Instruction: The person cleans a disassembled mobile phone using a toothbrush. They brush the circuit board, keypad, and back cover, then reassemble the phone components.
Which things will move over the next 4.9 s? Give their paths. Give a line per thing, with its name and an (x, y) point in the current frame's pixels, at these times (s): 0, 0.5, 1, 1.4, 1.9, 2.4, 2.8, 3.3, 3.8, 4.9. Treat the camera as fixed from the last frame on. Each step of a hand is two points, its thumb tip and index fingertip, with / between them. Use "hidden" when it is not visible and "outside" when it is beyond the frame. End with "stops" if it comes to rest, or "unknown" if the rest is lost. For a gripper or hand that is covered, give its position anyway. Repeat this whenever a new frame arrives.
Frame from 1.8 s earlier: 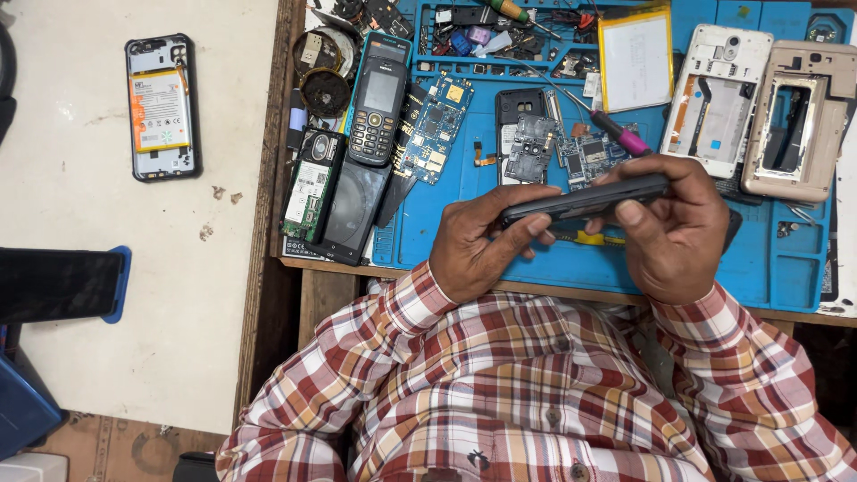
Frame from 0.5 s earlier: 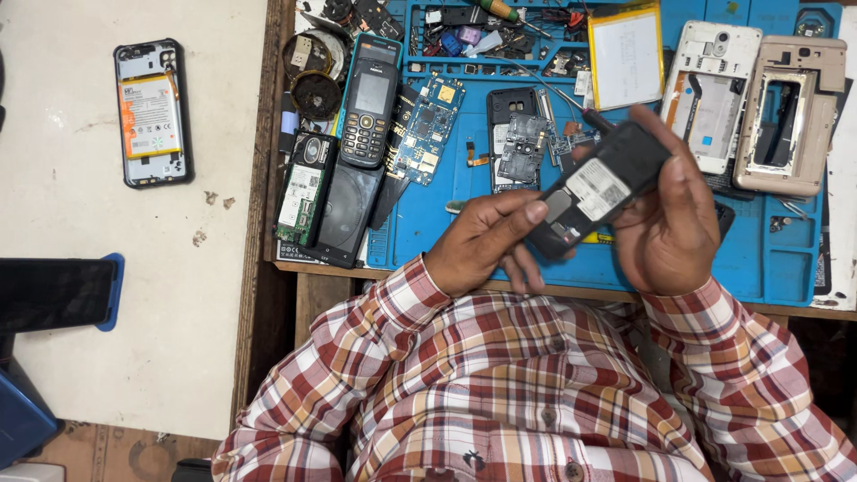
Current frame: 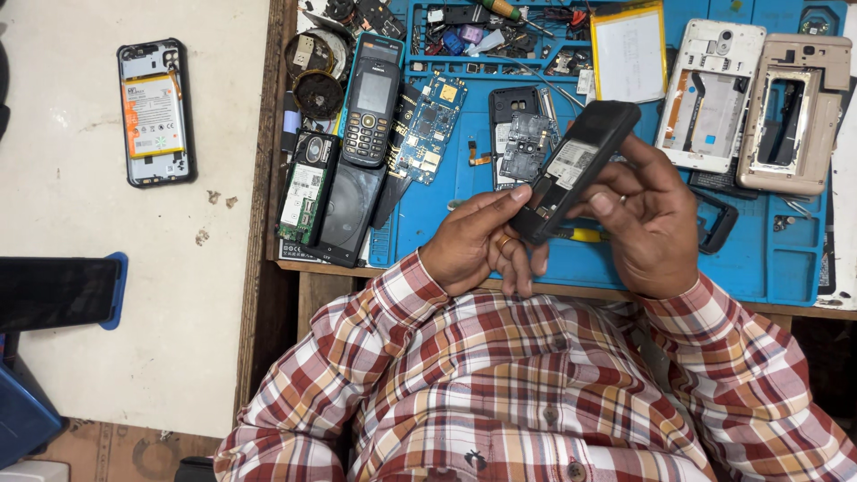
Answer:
black feature phone with open back and white label: (576, 171) (574, 174) (599, 189) (577, 211) (570, 226) (574, 223) (587, 219) (571, 216) (565, 216) (601, 193)
left hand: (515, 186)/(551, 218) (517, 190)/(557, 216) (558, 226)/(564, 198) (554, 232)/(550, 187) (551, 232)/(553, 200) (561, 232)/(561, 191) (568, 243)/(567, 212) (560, 233)/(558, 203) (548, 227)/(552, 197) (528, 203)/(553, 168)
right hand: (595, 194)/(607, 129) (599, 195)/(609, 129) (618, 207)/(615, 178) (581, 221)/(581, 200) (597, 227)/(593, 191) (608, 215)/(612, 201) (639, 198)/(632, 173) (604, 215)/(599, 184) (590, 212)/(593, 189) (651, 152)/(645, 114)

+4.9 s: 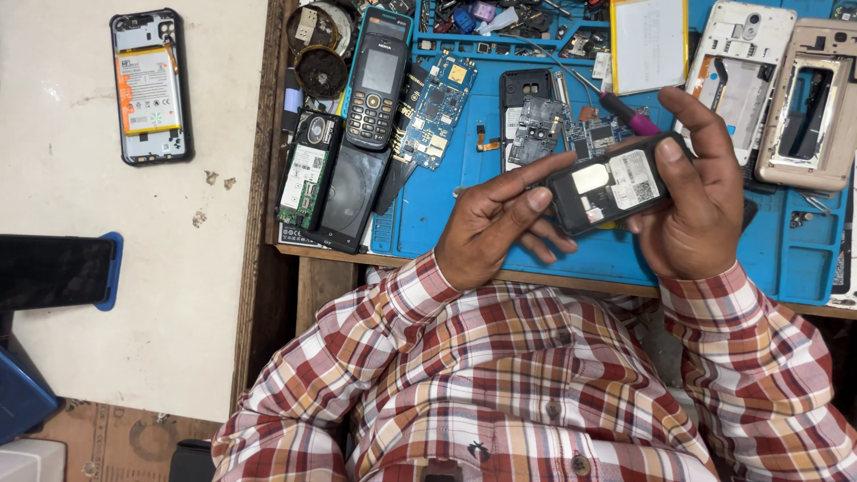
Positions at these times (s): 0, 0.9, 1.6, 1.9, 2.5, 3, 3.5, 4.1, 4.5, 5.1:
black feature phone with open back and white label: (616, 185) (618, 200) (609, 219) (606, 179) (588, 205) (577, 216) (574, 219) (564, 221) (575, 212) (570, 204)
left hand: (539, 194)/(567, 157) (560, 227)/(581, 173) (575, 258)/(584, 227) (561, 226)/(560, 171) (560, 226)/(544, 168) (566, 231)/(572, 190) (571, 240)/(569, 204) (568, 243)/(568, 196) (561, 227)/(565, 189) (560, 221)/(564, 187)
right hand: (672, 143)/(666, 101) (654, 148)/(629, 131) (642, 153)/(609, 148) (638, 176)/(679, 84) (585, 220)/(585, 186) (571, 229)/(576, 190) (584, 230)/(597, 209) (591, 222)/(603, 210) (621, 206)/(638, 173) (631, 202)/(610, 169)

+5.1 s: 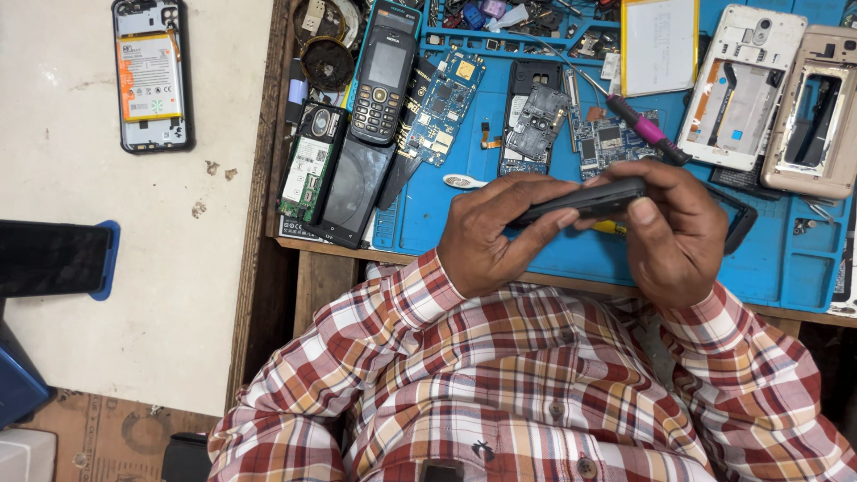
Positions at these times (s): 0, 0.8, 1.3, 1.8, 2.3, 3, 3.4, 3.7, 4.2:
black feature phone with open back and white label: (580, 204) (592, 192) (588, 194) (448, 70) (362, 35) (333, 30) (620, 176) (656, 163) (657, 152)
blue circuit board with screen and white keypad: (443, 107) (443, 107) (443, 107) (443, 107) (443, 107) (443, 107) (443, 107) (443, 107) (447, 70)
dark gray phone shield plate: (538, 122) (538, 122) (538, 122) (538, 122) (524, 129) (614, 162) (601, 157) stops
left hand: (570, 220)/(575, 186) (564, 211)/(563, 174) (560, 203)/(567, 176) (411, 90)/(429, 75) (373, 67)/(352, 35) (312, 46)/(311, 0) (587, 237)/(593, 179) (494, 133)/(473, 81) (447, 95)/(431, 93)
right hand: (641, 203)/(620, 169) (674, 176)/(644, 163) (634, 192)/(634, 171) (622, 174)/(629, 158) (555, 166)/(573, 100) (618, 185)/(652, 115) (649, 180)/(648, 151) (692, 171)/(700, 142) (675, 173)/(705, 120)

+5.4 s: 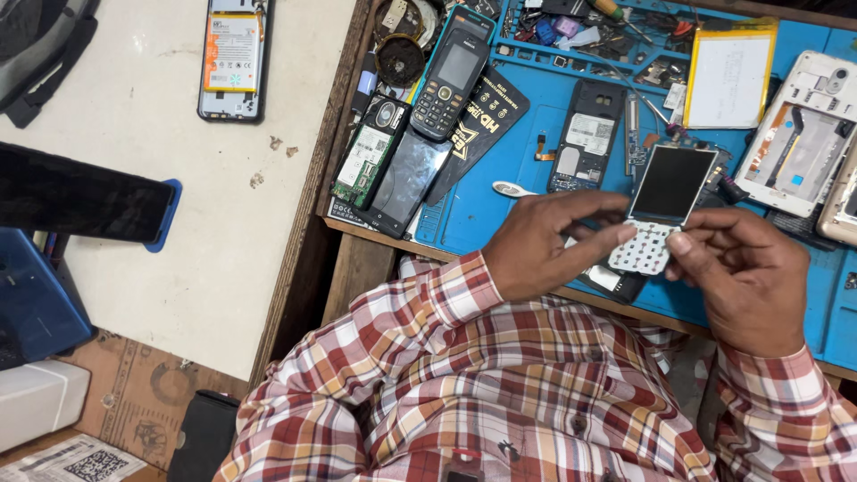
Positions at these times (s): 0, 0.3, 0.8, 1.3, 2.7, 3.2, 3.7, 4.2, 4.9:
black feature phone with open back and white label: (605, 276) (596, 260) (598, 269) (401, 18) (420, 80) (462, 110) (460, 115) (452, 90) (448, 93)
blue circuit board with screen and white keypad: (662, 212) (751, 178) (744, 179) (727, 179) (722, 185) (724, 184) (725, 185) (735, 181) (736, 186)
black Nokia front cover with keypad: (449, 83) (449, 83) (449, 83) (449, 83) (464, 86) (520, 106) stops
left hand: (618, 235)/(623, 214) (585, 277)/(596, 226) (575, 300)/(591, 234) (391, 55)/(354, 14) (438, 107)/(414, 100) (459, 139)/(459, 103) (446, 197)/(424, 94) (452, 160)/(440, 111) (452, 148)/(429, 105)
right hand: (676, 244)/(681, 228) (751, 212)/(758, 213) (758, 215)/(768, 211) (748, 212)/(752, 206) (741, 215)/(751, 212) stops

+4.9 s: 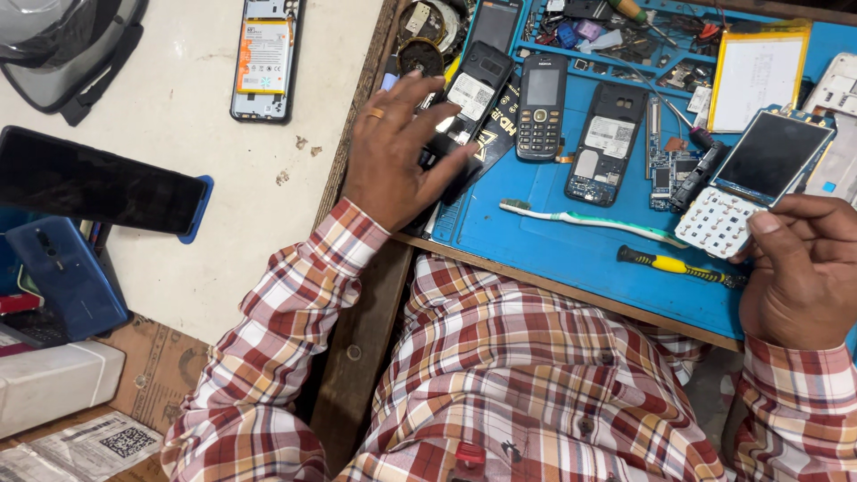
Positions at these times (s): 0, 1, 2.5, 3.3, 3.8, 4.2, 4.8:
black feature phone with open back and white label: (469, 99) (464, 119) stops
blue circuit board with screen and white keypad: (750, 185) (746, 191) (779, 187) outside outside outside (718, 209)
black feature phone with exposed blue board: (607, 143) (600, 150) (614, 93) (577, 134) stops
dark gray phone shield plate: (699, 175) (699, 175) (699, 175) (727, 194) (742, 179) (734, 154) (689, 142)
left hand: (470, 151)/(450, 109) (599, 178)/(588, 113) (594, 127)/(602, 64) (698, 232)/(696, 178) (710, 215)/(710, 182) (662, 151)/(676, 146) (696, 237)/(712, 167)
right hand: (761, 224)/(775, 221) (756, 227)/(768, 228) (780, 225)/(787, 223) outside outside (843, 236)/(853, 207) (723, 257)/(735, 247)

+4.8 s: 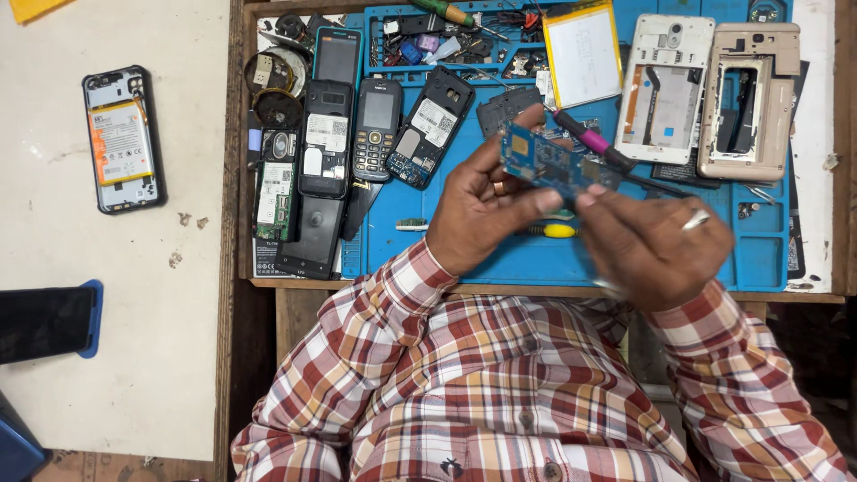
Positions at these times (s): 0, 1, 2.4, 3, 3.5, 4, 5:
blue circuit board with screen and white keypad: (560, 166) (486, 147) (528, 126) (591, 150) (565, 173) (510, 187) (509, 189)
black phone housing frame: (617, 193) (617, 193) (714, 110) (602, 148) (550, 169) (502, 188) (494, 190)
left hand: (547, 198)/(544, 129) (461, 121)/(495, 121) (507, 160)/(525, 121) (601, 242)/(560, 129) (522, 149)/(571, 129) (452, 137)/(523, 115) (422, 139)/(517, 132)
right hand: (580, 208)/(583, 197) (685, 129)/(686, 125) (678, 189)/(738, 133) (560, 229)/(573, 167) (592, 211)/(561, 172) (541, 243)/(558, 186) (529, 255)/(540, 220)

